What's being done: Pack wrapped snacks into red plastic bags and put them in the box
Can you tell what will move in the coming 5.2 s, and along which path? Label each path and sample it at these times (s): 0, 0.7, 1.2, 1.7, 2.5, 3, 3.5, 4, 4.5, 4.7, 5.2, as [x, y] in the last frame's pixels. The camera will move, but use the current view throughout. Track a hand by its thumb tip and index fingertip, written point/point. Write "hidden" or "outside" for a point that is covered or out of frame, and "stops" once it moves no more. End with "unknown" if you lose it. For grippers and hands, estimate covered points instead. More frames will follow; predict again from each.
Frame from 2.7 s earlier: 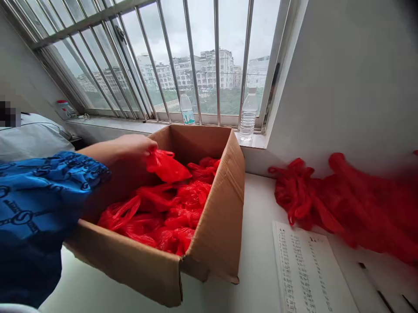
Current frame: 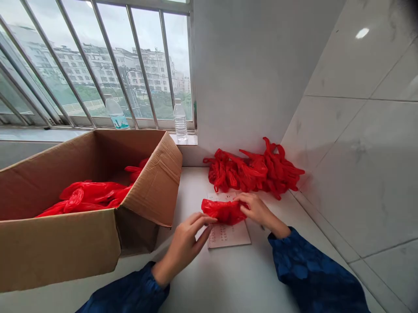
red plastic bag: [223, 211] [226, 213] [226, 214] [228, 213] [235, 206] [226, 216] [229, 218] [234, 217] [231, 224] [229, 223] [234, 218]
left hand: [210, 227]/[217, 223] [215, 204]/[215, 208] [214, 206]/[215, 198] [213, 209]/[213, 213] [206, 202]/[202, 199] [209, 220]/[206, 236] [213, 227]/[214, 241] [221, 232]/[213, 237] [212, 221]/[213, 231] [210, 222]/[208, 228] [221, 222]/[225, 210]
right hand: [241, 204]/[234, 203] [241, 207]/[240, 210] [243, 211]/[245, 210] [250, 203]/[250, 208] [279, 198]/[285, 188] [235, 219]/[239, 226] [237, 227]/[237, 192] [241, 246]/[243, 194] [242, 222]/[236, 210] [241, 235]/[235, 211] [245, 209]/[239, 202]

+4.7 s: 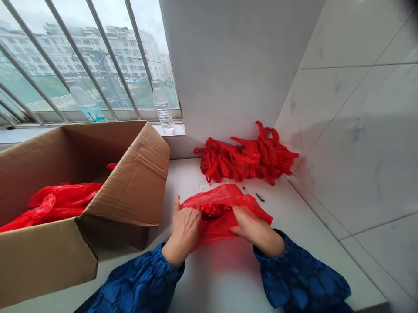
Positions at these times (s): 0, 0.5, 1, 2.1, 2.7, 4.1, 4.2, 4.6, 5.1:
red and yellow snack packet: hidden hidden [211, 207] [215, 212] [210, 208] [216, 218] [216, 218] [235, 210] hidden
left hand: [201, 217]/[199, 222] [213, 215]/[216, 202] [208, 210]/[212, 202] [189, 203]/[192, 199] [208, 214]/[204, 195] [201, 210]/[199, 202] [200, 209]/[199, 202] [202, 226]/[205, 216] [209, 233]/[204, 237]
right hand: [234, 226]/[226, 203] [236, 201]/[229, 194] [242, 203]/[231, 194] [223, 209]/[222, 198] [225, 206]/[218, 203] [230, 201]/[234, 210] [231, 201]/[235, 210] [239, 200]/[243, 206] unknown

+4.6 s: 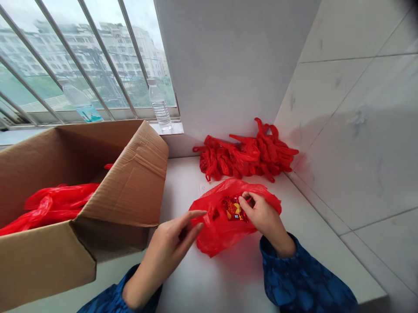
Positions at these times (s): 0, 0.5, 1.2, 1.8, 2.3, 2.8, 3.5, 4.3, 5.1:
red plastic bag: [225, 219] [224, 215] [227, 213] [225, 220] [222, 220] [220, 208] [217, 212] [214, 202] [225, 196]
left hand: [201, 226]/[204, 215] [209, 232]/[203, 236] [188, 221]/[186, 221] [184, 153]/[180, 141] [198, 168]/[198, 161] [196, 154]/[200, 166] [211, 177]/[212, 169] [194, 170]/[193, 170] [224, 185]/[221, 180]

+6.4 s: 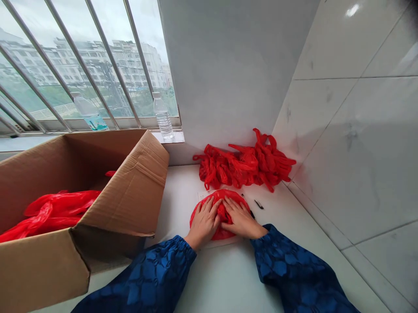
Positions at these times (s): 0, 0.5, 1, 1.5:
left hand: [218, 216]/[223, 201] [203, 198]/[205, 202] [217, 207]/[210, 192] [217, 209]/[215, 200]
right hand: [221, 225]/[222, 200] [243, 211]/[251, 215] [233, 202]/[232, 188] [221, 212]/[220, 199]

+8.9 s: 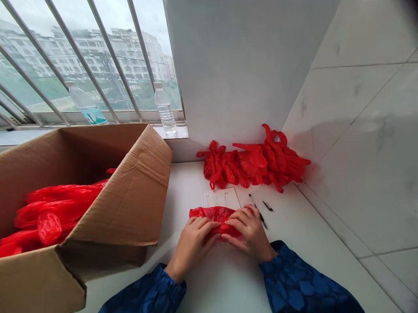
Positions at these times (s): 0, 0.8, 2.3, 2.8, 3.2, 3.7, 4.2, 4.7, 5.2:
red plastic bag: [214, 220] [218, 221] [204, 208] [219, 218] [221, 218] [218, 223] [222, 227] [223, 225] [222, 215]
left hand: [220, 233]/[221, 226] [214, 230]/[215, 225] [188, 212]/[188, 207] [215, 220]/[215, 218] [214, 220]/[214, 222] [199, 215]/[197, 205] [210, 228]/[214, 227] [199, 219]/[198, 217] [194, 191]/[191, 188]
right hand: [224, 231]/[226, 225] [229, 225]/[227, 222] [251, 211]/[248, 206] [230, 223]/[226, 213] [231, 219]/[226, 216] [245, 215]/[241, 206] [237, 226]/[235, 223] [256, 214]/[255, 214] [262, 186]/[263, 186]

